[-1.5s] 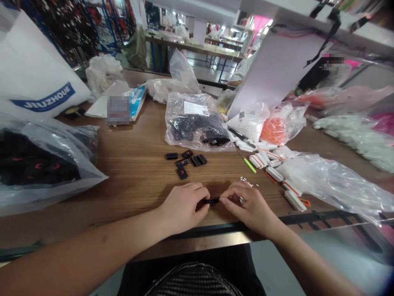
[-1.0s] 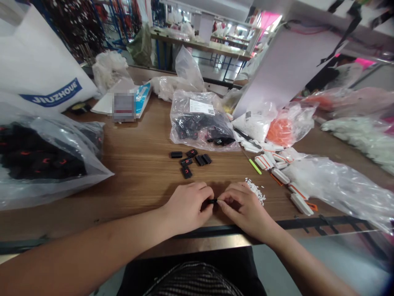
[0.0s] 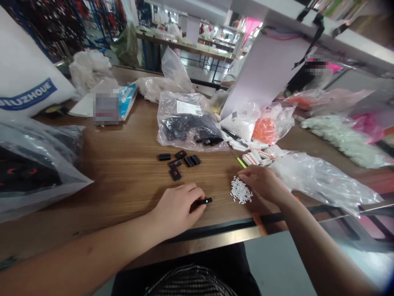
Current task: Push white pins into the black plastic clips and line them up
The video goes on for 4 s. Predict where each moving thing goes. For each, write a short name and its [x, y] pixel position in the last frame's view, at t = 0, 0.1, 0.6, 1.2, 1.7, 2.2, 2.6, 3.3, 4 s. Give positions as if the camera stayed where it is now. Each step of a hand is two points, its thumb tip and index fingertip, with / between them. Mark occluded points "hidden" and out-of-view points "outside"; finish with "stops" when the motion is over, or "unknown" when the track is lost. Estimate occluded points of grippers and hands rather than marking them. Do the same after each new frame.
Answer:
black plastic clip: [204, 201] [205, 201] [204, 201] [204, 201] [204, 201] [201, 202] [200, 203] [204, 201] [200, 179]
left hand: [203, 205]/[202, 202] [202, 205]/[202, 203] [202, 205]/[201, 203] [202, 205]/[201, 203] [202, 205]/[201, 203] [202, 205]/[200, 204] [201, 205]/[200, 205] [202, 206]/[201, 205] [183, 181]/[178, 173]
right hand: [240, 175]/[239, 178] [240, 176]/[239, 179] [243, 177]/[243, 181] [243, 178]/[244, 181] [243, 179]/[249, 188] [208, 201]/[209, 206] [208, 202]/[209, 210] [209, 204]/[205, 202] [204, 180]/[204, 183]

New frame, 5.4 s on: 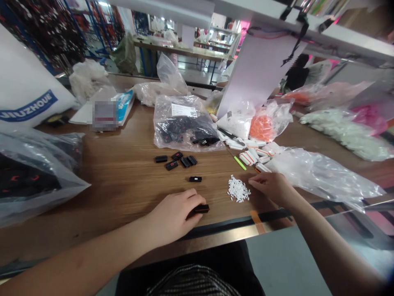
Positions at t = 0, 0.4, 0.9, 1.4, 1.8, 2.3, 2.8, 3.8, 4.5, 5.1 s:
black plastic clip: [201, 209] [202, 206] [198, 204] [195, 202] [197, 201] [197, 203] [196, 203] [200, 202] stops
left hand: [199, 215]/[205, 208] [200, 211]/[201, 209] [198, 210]/[209, 199] [195, 205]/[197, 202] [192, 205]/[193, 204] [196, 206]/[198, 206] [196, 207]/[197, 207] [193, 207]/[199, 203] stops
right hand: [250, 181]/[250, 184] [232, 188]/[233, 193] [216, 191]/[216, 196] [215, 190]/[215, 195] [213, 193]/[214, 197] [205, 200]/[206, 205] [205, 201]/[205, 207] [241, 180]/[238, 182] [251, 181]/[250, 187] [246, 179]/[247, 187]

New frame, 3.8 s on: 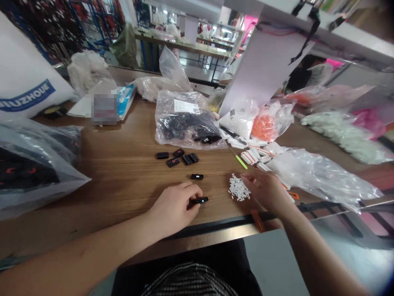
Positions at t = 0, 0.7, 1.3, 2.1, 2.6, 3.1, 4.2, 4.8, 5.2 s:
black plastic clip: [201, 200] [200, 201] [201, 201] [195, 201] [195, 201] [195, 191] [196, 186] stops
black plastic clip: [194, 158] [194, 158] [194, 158] [194, 158] [194, 158] [194, 158] [200, 201] [202, 206] [202, 205]
left hand: [195, 205]/[200, 201] [196, 205]/[202, 202] [196, 205]/[201, 202] [197, 204]/[198, 203] [196, 204]/[198, 202] [192, 196]/[193, 194] [201, 206]/[206, 203] stops
right hand: [242, 179]/[239, 181] [252, 180]/[251, 186] [247, 179]/[248, 186] [204, 198]/[204, 202] [206, 200]/[200, 202] [208, 173]/[201, 171] [216, 208]/[215, 187] [253, 190]/[249, 193] [257, 190]/[256, 194]

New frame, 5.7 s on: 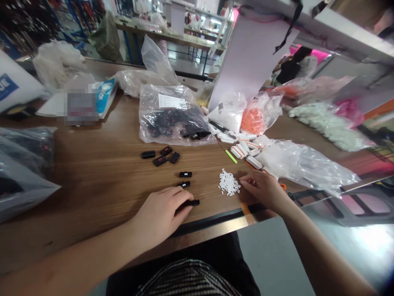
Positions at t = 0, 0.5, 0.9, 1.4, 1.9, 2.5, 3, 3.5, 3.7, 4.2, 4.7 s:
right hand: [242, 181]/[240, 184] [243, 183]/[239, 181] [243, 183]/[241, 185] [225, 191]/[222, 193] [200, 202]/[197, 205] [202, 206]/[193, 202] [225, 169]/[224, 174] [227, 166]/[229, 171] [227, 169]/[226, 170] [206, 189]/[208, 194] [196, 200]/[198, 205]

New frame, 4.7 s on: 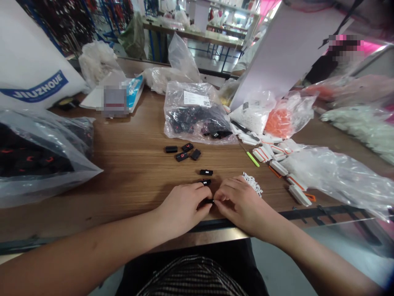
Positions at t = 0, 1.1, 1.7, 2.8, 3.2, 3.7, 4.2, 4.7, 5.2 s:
black plastic clip: [209, 201] [208, 201] [206, 189] stops
black plastic clip: [196, 155] [196, 155] [195, 154] [214, 208] [211, 205] [212, 205] [209, 206] [210, 206] [213, 205]
left hand: [209, 204]/[208, 206] [206, 204]/[209, 205] [199, 191]/[200, 192] [212, 210]/[216, 209] [207, 208]/[208, 209] stops
right hand: [217, 199]/[219, 204] [218, 204]/[214, 208] [207, 159]/[200, 153] [265, 187]/[261, 188] [264, 191]/[261, 194] [259, 191]/[259, 196] [219, 205]/[218, 209] [220, 207]/[216, 211] [255, 193]/[251, 194]

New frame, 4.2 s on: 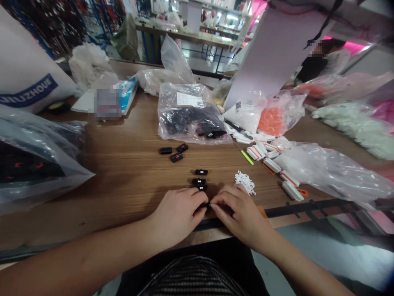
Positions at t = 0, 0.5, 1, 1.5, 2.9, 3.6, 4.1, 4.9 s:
right hand: [214, 204]/[213, 208] [215, 205]/[211, 210] [249, 190]/[245, 192] [255, 194]/[260, 203] [258, 195]/[259, 201] [260, 196]/[256, 197] [255, 195]/[256, 199] [208, 203]/[210, 210]

